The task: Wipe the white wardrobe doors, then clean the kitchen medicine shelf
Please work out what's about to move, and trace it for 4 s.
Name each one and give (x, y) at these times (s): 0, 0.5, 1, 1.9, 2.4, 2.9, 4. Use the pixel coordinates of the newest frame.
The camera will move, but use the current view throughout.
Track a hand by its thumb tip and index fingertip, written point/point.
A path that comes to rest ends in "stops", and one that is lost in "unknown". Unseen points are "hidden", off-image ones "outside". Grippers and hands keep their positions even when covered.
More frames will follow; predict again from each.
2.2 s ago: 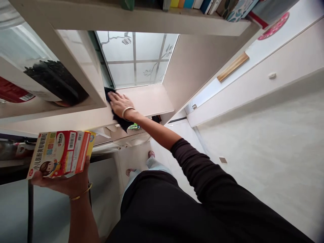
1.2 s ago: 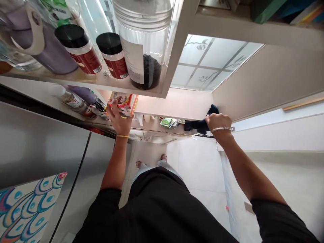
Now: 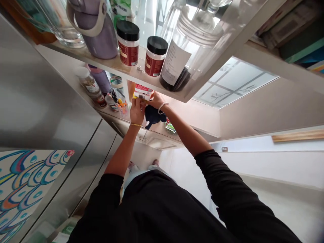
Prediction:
dark cleaning cloth: (154, 115) (153, 114) (152, 112) (186, 175) (169, 203) outside outside
left hand: (146, 103)/(143, 101) (141, 98)/(143, 95) (135, 113)/(138, 106) (178, 171)/(173, 169) (159, 194)/(160, 191) outside outside

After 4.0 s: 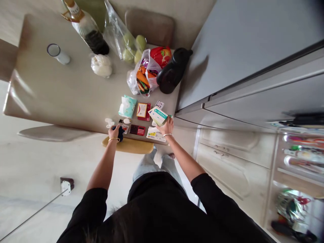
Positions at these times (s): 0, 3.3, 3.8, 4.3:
dark cleaning cloth: (118, 132) (130, 138) stops
stack of green and white medicine boxes: (158, 116) hidden hidden outside

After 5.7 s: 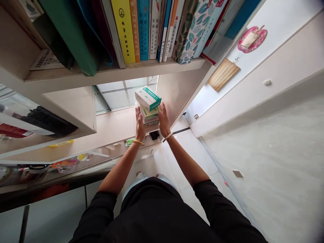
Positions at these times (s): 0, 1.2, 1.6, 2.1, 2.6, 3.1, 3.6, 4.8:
stack of green and white medicine boxes: (149, 106) (155, 101) stops
left hand: (138, 112)/(138, 105) (140, 105)/(139, 100) (135, 133)/(133, 122) outside outside outside outside outside
right hand: (159, 110)/(161, 100) (154, 123)/(155, 120) (155, 131)/(156, 128) outside/(124, 241) outside outside outside outside

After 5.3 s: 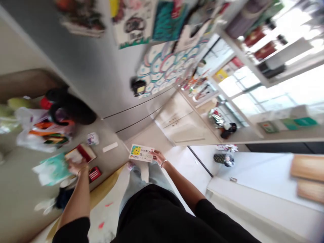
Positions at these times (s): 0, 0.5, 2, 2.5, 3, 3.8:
white medicine box with yellow cartoon: (142, 153) (179, 141) (223, 118) (251, 115) (269, 110) (270, 110)
small yellow and white medicine box: (102, 148) (130, 140) hidden hidden hidden hidden
right hand: (150, 152)/(150, 151) (189, 144)/(184, 144) (237, 121)/(230, 119) (261, 120)/(256, 120) (270, 117)/(267, 119) (274, 117)/(274, 116)

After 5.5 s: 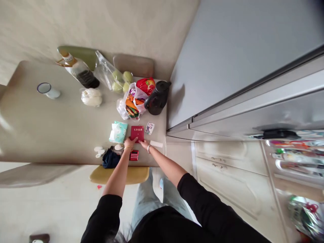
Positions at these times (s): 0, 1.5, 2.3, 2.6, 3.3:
red book: (137, 134) outside outside outside hidden
left hand: (137, 138)/(133, 138) outside outside outside unknown
right hand: (136, 138)/(137, 137) outside outside outside unknown

